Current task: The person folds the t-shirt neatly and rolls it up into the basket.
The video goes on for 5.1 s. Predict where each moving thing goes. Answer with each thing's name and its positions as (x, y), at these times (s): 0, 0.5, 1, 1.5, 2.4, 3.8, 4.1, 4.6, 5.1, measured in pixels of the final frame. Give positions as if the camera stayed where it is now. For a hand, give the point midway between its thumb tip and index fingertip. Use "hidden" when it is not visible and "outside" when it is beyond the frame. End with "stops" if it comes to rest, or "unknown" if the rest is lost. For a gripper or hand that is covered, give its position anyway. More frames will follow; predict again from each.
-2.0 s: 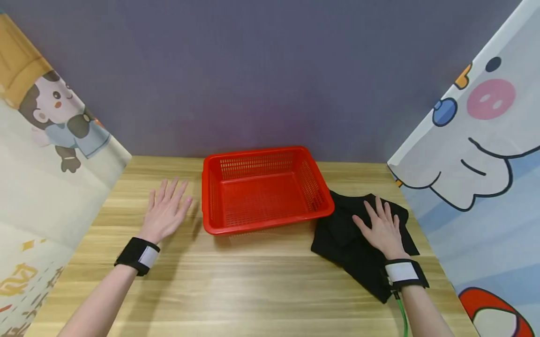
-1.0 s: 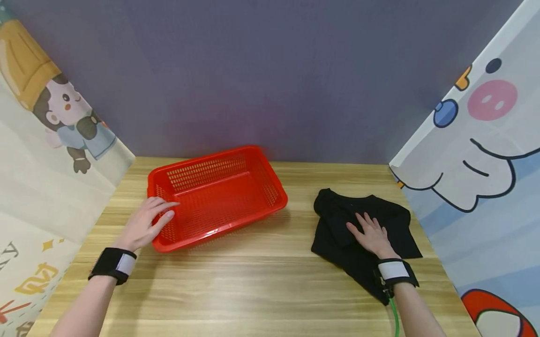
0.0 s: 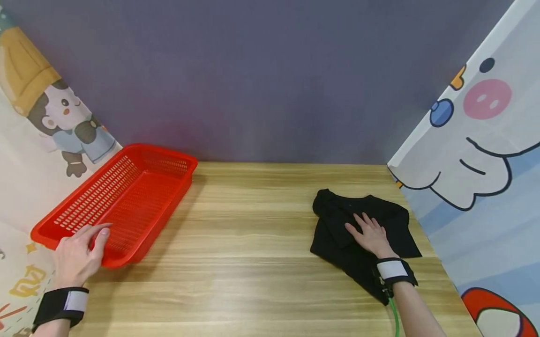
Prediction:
black t-shirt: (361, 238) (361, 238) (333, 231) (304, 234) (277, 213) (286, 200) (288, 205) (288, 202) (284, 215)
left hand: (104, 229) (117, 221) (215, 213) (273, 233) (213, 181) (224, 170) (221, 204) (206, 189) unknown

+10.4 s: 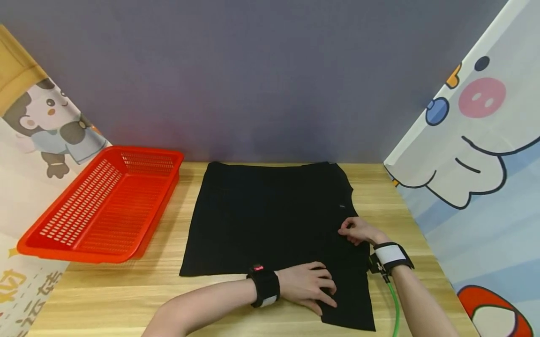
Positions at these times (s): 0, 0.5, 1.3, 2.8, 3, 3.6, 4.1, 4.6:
black t-shirt: (281, 221) (281, 223) (282, 223) (283, 237) stops
left hand: (333, 314) (333, 318) (330, 301) (219, 203) (220, 203) (225, 200) stops
right hand: (344, 235) (344, 234) (347, 236) (346, 228) (345, 220) (330, 175) (322, 178) (324, 161)

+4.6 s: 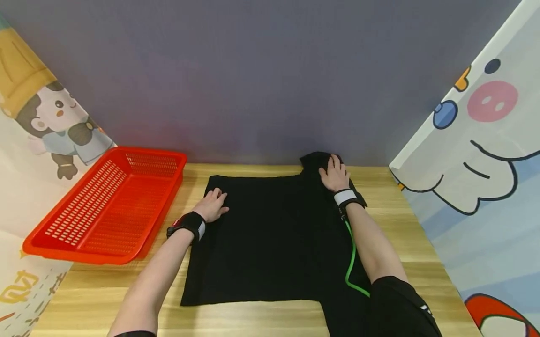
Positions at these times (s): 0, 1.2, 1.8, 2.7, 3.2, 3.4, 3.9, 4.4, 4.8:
left hand: (228, 202) (225, 202) (222, 278) (200, 290) (197, 279) (196, 277) (196, 273) (196, 287) (191, 280)
right hand: (328, 164) (332, 201) (362, 267) (378, 292) (372, 292) (375, 293) (375, 292) (371, 287) (373, 285)

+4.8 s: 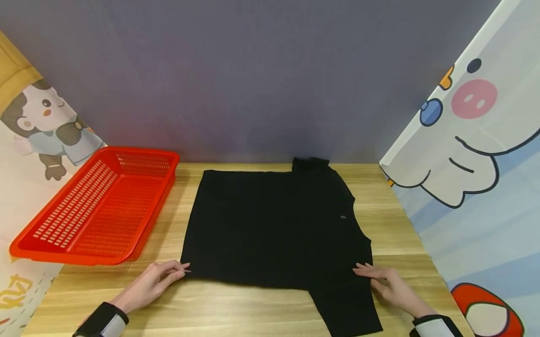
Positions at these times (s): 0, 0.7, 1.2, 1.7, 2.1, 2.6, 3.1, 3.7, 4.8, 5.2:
black t-shirt: (279, 230) (277, 218) stops
left hand: (185, 279) (189, 241) (192, 228) (194, 222) stops
right hand: (364, 278) (367, 248) (365, 240) (363, 234) (361, 236) (355, 246) (342, 204) (356, 219) (361, 235) (359, 231)

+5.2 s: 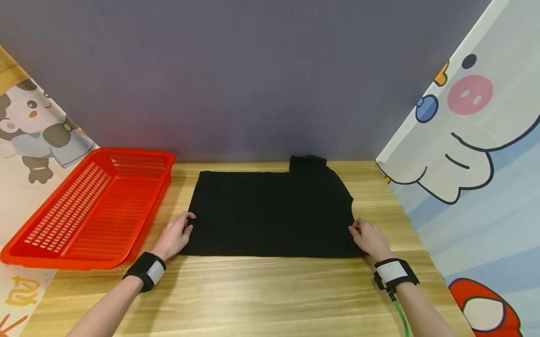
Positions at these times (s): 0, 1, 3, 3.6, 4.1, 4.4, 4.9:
black t-shirt: (273, 214) (271, 212) (274, 232) stops
left hand: (192, 222) (197, 219) (206, 231) (199, 198) (198, 196) (201, 192) (206, 191)
right hand: (356, 229) (339, 192) (350, 248) (339, 197) (334, 192) (335, 190) (337, 184)

